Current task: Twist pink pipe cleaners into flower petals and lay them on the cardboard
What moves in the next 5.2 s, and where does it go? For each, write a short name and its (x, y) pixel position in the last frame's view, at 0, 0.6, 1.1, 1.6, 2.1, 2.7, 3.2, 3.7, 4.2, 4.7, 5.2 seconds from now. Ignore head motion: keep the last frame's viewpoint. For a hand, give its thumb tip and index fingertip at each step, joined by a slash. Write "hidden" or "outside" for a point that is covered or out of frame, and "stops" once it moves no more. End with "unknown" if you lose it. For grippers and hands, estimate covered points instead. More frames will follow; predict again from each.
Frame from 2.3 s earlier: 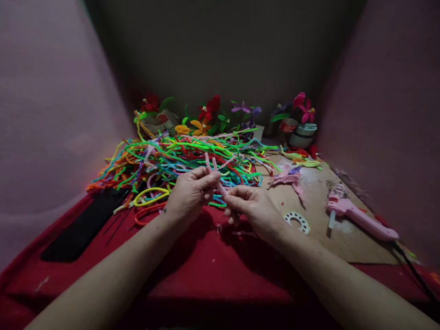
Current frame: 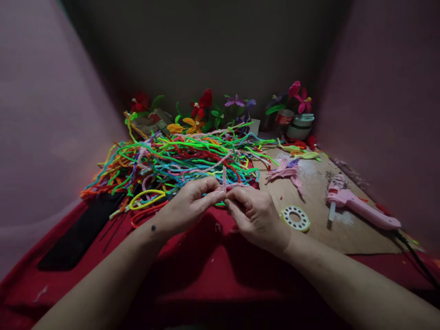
pink pipe cleaner petal: (224, 186) (221, 183) (221, 192) (227, 206) (229, 212) (228, 213) (238, 182) (234, 185) (232, 185) stops
left hand: (226, 192)/(222, 203) (218, 189)/(217, 195) (220, 191)/(217, 200) (227, 193)/(223, 203) (227, 191)/(222, 200) (226, 191)/(225, 197) (230, 205)/(239, 206) (231, 199)/(233, 204) (225, 200)/(230, 192) (228, 206)/(238, 196) (234, 211)/(244, 203)
right hand: (227, 201)/(228, 212) (224, 194)/(219, 201) (222, 198)/(217, 202) (224, 204)/(232, 212) (221, 206)/(231, 217) (224, 209)/(229, 216) (232, 187)/(237, 191) (229, 190)/(233, 197) (226, 192)/(231, 200) (233, 198)/(226, 200) (231, 198)/(230, 199)

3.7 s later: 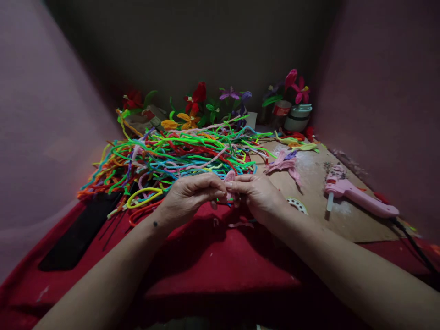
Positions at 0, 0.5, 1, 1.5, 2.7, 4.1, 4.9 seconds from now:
left hand: (226, 194)/(229, 199) (221, 195)/(226, 187) (224, 200)/(235, 191) (231, 205)/(241, 197) (229, 191)/(221, 194) (229, 198)/(227, 196) (223, 186)/(218, 192)
right hand: (224, 185)/(229, 192) (222, 186)/(227, 195) (229, 193)/(223, 194) (227, 192)/(226, 193) (222, 191)/(226, 189) (231, 175)/(231, 187) (226, 183)/(230, 185)

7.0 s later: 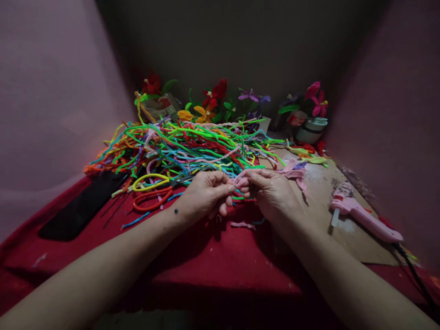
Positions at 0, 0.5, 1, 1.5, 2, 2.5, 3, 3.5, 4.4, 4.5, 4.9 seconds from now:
pink pipe cleaner petal: (240, 181) (240, 175) (242, 178) (240, 176) (241, 176) (242, 181) (241, 172) (232, 175) (231, 184) (231, 184) (225, 181)
left hand: (240, 186)/(235, 194) (239, 185)/(235, 190) (239, 188)/(237, 191) (239, 188)/(234, 194) (239, 185)/(236, 192) (240, 188)/(237, 196) (238, 183)/(233, 191) (237, 178)/(238, 178) (236, 181)/(228, 187) (235, 180)/(227, 187) (233, 189)/(230, 192)
right hand: (244, 171)/(244, 176) (243, 175)/(241, 179) (244, 181)/(248, 168) (242, 183)/(240, 178) (244, 180)/(241, 178) (246, 169)/(242, 174) (237, 179)/(234, 184) (227, 189)/(231, 204) (227, 188)/(229, 206) (229, 188)/(230, 204) (228, 191)/(226, 201)

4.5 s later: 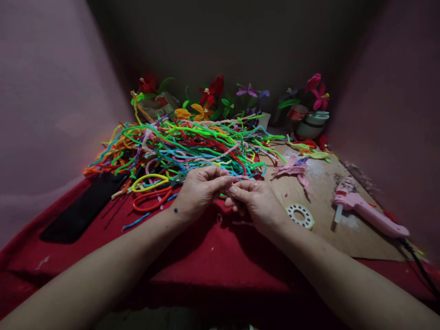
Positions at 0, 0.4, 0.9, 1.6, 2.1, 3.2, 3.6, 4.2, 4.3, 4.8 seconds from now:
pink pipe cleaner petal: (230, 182) (224, 180) (225, 181) (228, 186) (226, 195) (243, 170) (240, 174) (239, 174) (236, 176) (235, 186)
left hand: (234, 178)/(226, 185) (232, 188)/(229, 190) (232, 189)/(230, 188) (234, 183)/(230, 186) (229, 184)/(223, 187) (240, 191)/(234, 197) (240, 200)/(228, 204) (238, 194)/(233, 195) (238, 188)/(235, 183) (237, 185)/(239, 187)
right hand: (228, 187)/(229, 202) (227, 190)/(225, 200) (226, 191)/(227, 205) (224, 195)/(231, 203) (223, 203)/(228, 212) (235, 177)/(236, 182) (233, 183)/(233, 190) (229, 185)/(232, 190) (228, 189)/(232, 194) (227, 192)/(234, 199)

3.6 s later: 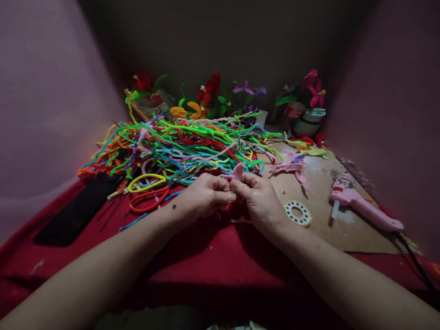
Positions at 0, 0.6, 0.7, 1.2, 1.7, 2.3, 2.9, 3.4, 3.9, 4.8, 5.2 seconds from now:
pink pipe cleaner petal: (238, 172) (236, 172) (234, 174) (232, 184) (237, 175) (231, 146) (289, 162) (286, 160) (287, 158) (286, 169) (286, 169)
left hand: (238, 198)/(226, 202) (236, 192)/(231, 193) (236, 186)/(233, 181) (235, 183)/(237, 185) (236, 191)/(228, 197) (233, 166)/(227, 175) (287, 171)/(280, 171) (282, 164)/(276, 166) (283, 156)/(277, 160) (262, 168)/(259, 173) (210, 173)/(212, 177)
right hand: (231, 181)/(232, 188) (227, 183)/(230, 188) (226, 187)/(230, 192) (225, 191)/(232, 197) (240, 170)/(235, 178) (230, 177)/(229, 196) (200, 238)/(210, 240) (193, 242)/(198, 236) (195, 237)/(201, 232) (203, 238)/(211, 240) (205, 240)/(216, 247)

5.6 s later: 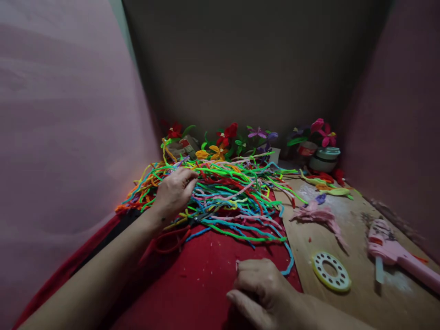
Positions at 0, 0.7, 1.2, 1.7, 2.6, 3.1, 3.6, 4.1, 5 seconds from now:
long pink pipe cleaner: (238, 160) (238, 160) (238, 160) (238, 160) (238, 160) (239, 155) (258, 168) (268, 180) (285, 188)
left hand: (197, 179)/(200, 179) (210, 181)/(215, 181) (209, 186)/(214, 185) (224, 168)/(225, 169) (213, 152)/(212, 144) (275, 177)/(274, 171) (266, 172)/(264, 176) (267, 182)/(267, 183) (283, 192)/(287, 190)
right hand: (231, 292)/(243, 311) (236, 285)/(241, 302) unknown

